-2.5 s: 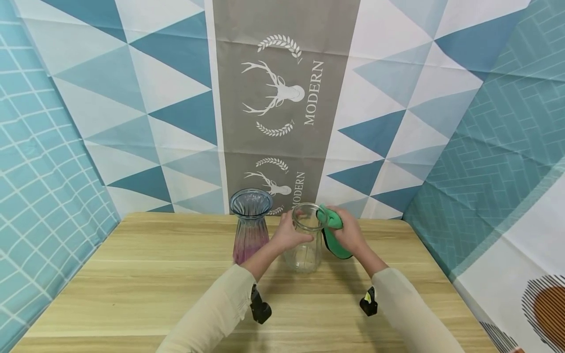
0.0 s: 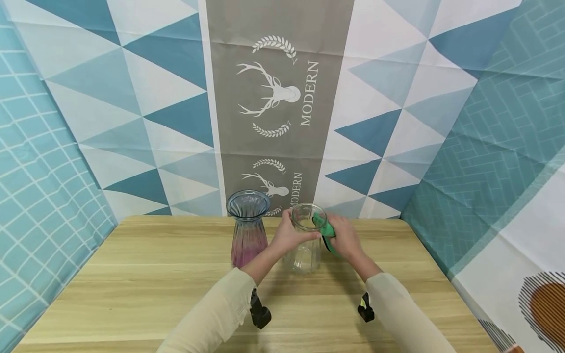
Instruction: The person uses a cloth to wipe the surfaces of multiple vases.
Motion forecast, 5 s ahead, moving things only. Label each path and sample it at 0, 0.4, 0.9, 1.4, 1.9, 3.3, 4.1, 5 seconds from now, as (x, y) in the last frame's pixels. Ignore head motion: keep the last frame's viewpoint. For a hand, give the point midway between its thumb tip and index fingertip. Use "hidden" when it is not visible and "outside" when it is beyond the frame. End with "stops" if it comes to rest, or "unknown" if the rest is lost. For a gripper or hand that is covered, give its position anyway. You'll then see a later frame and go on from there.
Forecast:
green cleaning cloth: (326, 231) (328, 237) (330, 234) (329, 236) (331, 241) (333, 242) (326, 249) (327, 249)
right hand: (323, 226) (324, 233) (328, 230) (327, 233) (327, 238) (327, 234) (320, 248) (323, 249)

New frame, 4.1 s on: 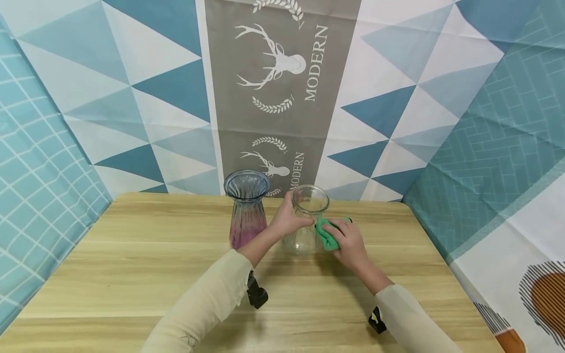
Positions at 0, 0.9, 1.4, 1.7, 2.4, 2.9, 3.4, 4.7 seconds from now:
green cleaning cloth: (328, 234) (328, 234) (337, 222) (332, 225) (333, 220) (328, 235) (333, 219) (329, 227)
right hand: (322, 234) (324, 234) (333, 221) (328, 222) (329, 219) (325, 234) (330, 216) (327, 224)

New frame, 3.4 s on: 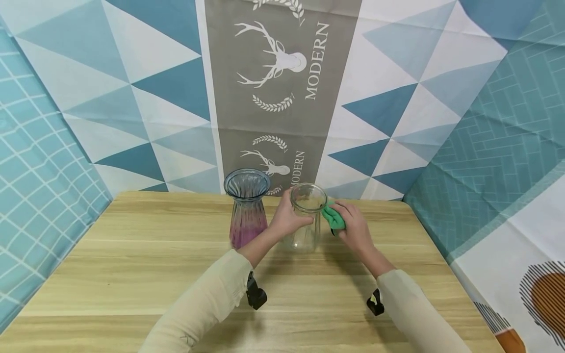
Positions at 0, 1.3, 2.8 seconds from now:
green cleaning cloth: (334, 219) (329, 226) (354, 244)
right hand: (330, 215) (327, 223) (323, 248)

